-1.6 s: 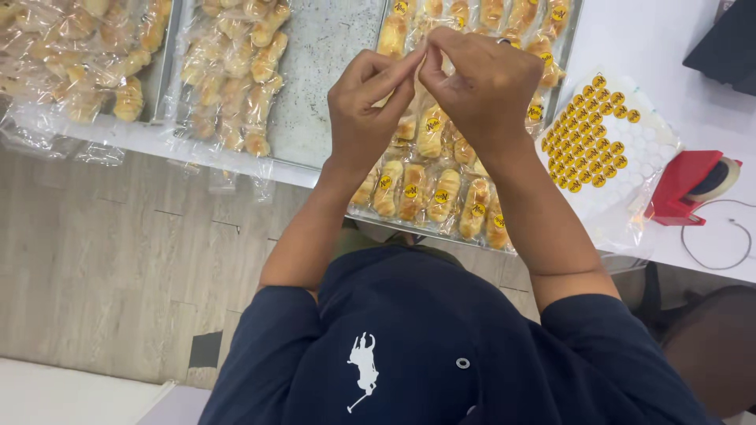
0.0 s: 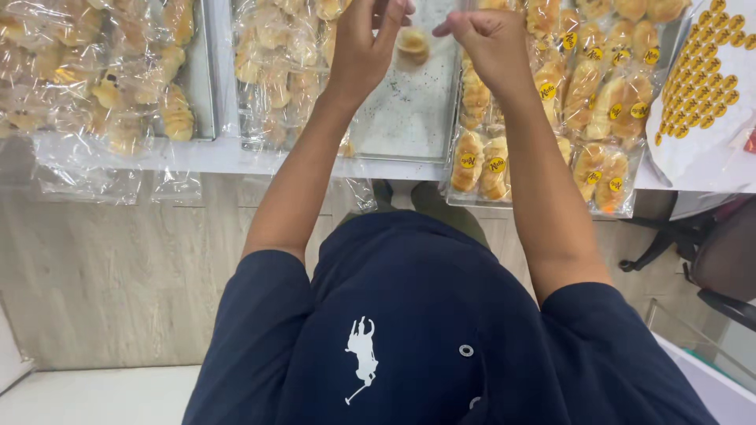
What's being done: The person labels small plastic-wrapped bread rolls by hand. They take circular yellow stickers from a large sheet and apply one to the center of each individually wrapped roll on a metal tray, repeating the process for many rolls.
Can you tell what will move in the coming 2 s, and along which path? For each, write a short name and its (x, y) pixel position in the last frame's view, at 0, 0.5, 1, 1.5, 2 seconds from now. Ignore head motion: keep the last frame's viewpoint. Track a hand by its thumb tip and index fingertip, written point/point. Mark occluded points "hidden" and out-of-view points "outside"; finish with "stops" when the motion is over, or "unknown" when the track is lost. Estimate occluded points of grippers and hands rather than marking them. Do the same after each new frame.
plastic-wrapped bread roll: (412, 45) (397, 52) (391, 85) (388, 86) (397, 88)
left hand: outside/(407, 1) (382, 42)/(387, 51) (369, 94)/(375, 100) (372, 92)/(375, 100) (382, 80)/(389, 89)
right hand: (446, 11)/(435, 28) (429, 42)/(420, 72) (406, 76)/(423, 112) (400, 68)/(408, 74) (402, 61)/(405, 71)

